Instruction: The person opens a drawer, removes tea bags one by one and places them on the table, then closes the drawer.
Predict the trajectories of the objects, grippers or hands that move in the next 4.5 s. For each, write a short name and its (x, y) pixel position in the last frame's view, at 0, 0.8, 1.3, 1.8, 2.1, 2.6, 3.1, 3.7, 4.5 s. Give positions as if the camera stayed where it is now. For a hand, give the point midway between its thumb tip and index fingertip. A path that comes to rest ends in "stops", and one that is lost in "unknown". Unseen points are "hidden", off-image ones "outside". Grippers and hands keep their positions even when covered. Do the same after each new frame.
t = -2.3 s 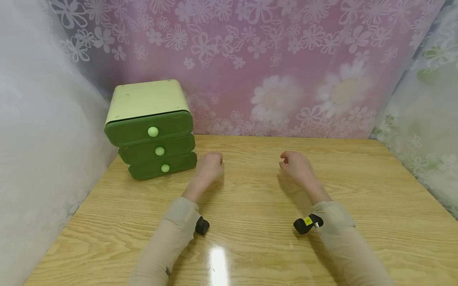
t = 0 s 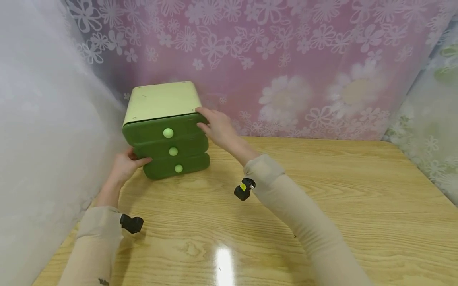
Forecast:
green three-drawer cabinet: (167, 130) (197, 130) (218, 131) (238, 132) (248, 134) (263, 135) (267, 135) stops
green drawer with round knob: (167, 130) (198, 131) (219, 132) (240, 135) (250, 136) (264, 138) (268, 139) stops
left hand: (154, 152) (181, 152) (200, 151) (218, 151) (226, 152) (236, 152) (238, 151) (235, 144) (232, 116)
right hand: (201, 116) (233, 119) (256, 122) (279, 127) (289, 129) (306, 131) (310, 131) (270, 148) (267, 146)

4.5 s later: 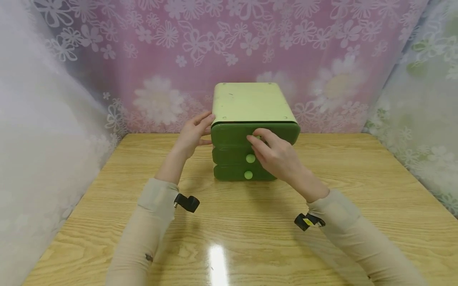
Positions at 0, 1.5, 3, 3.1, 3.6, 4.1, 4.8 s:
green drawer with round knob: (255, 135) (260, 147) (261, 158) (261, 159) (260, 163) stops
right hand: (254, 142) (260, 158) (263, 180) (263, 183) (262, 195) (263, 195) (287, 151)

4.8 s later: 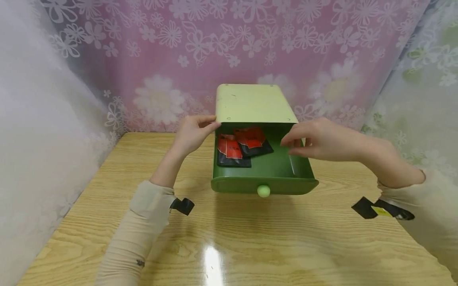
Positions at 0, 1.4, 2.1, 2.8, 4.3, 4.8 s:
red and black tea bag: (253, 141) (247, 141) (257, 140) (328, 118) hidden hidden
right hand: (289, 152) (253, 147) (272, 142) (345, 122) unknown

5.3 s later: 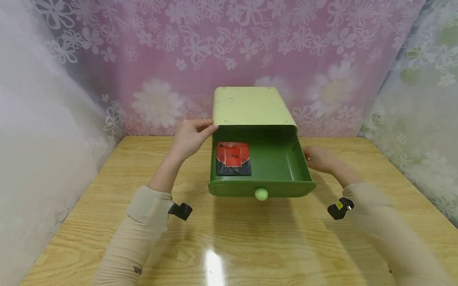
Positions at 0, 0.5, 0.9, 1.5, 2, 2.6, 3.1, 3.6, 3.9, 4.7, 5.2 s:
red and black tea bag: (233, 158) (233, 158) (233, 158) (233, 158) (233, 158) (233, 158) (234, 167) (236, 168) (237, 167) (264, 147) (324, 129)
right hand: (301, 159) (313, 145) (304, 140) (265, 146) (252, 148) (241, 151) (249, 159) (253, 162) (258, 160) (284, 141) (343, 128)

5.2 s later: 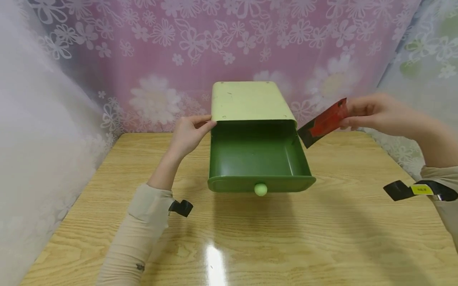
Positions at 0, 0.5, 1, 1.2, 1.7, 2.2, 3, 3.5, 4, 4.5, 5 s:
red and black tea bag: (323, 123) (347, 151) (343, 157) (341, 155) (324, 155) (319, 149) (315, 151) (313, 153) (312, 154) (316, 155) (316, 155)
right hand: (343, 123) (360, 141) (349, 144) (349, 144) (335, 149) (329, 145) (323, 149) (318, 154) (319, 152) (327, 152) (333, 155)

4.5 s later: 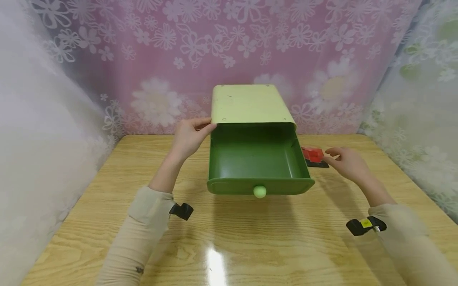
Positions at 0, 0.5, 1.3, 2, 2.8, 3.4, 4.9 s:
green drawer with round knob: (259, 163) (259, 163) (259, 163) (259, 163) (260, 161) (259, 158) (257, 149)
right hand: (326, 154) (332, 158) (294, 191) (262, 198) (264, 186) (262, 179) (260, 163)

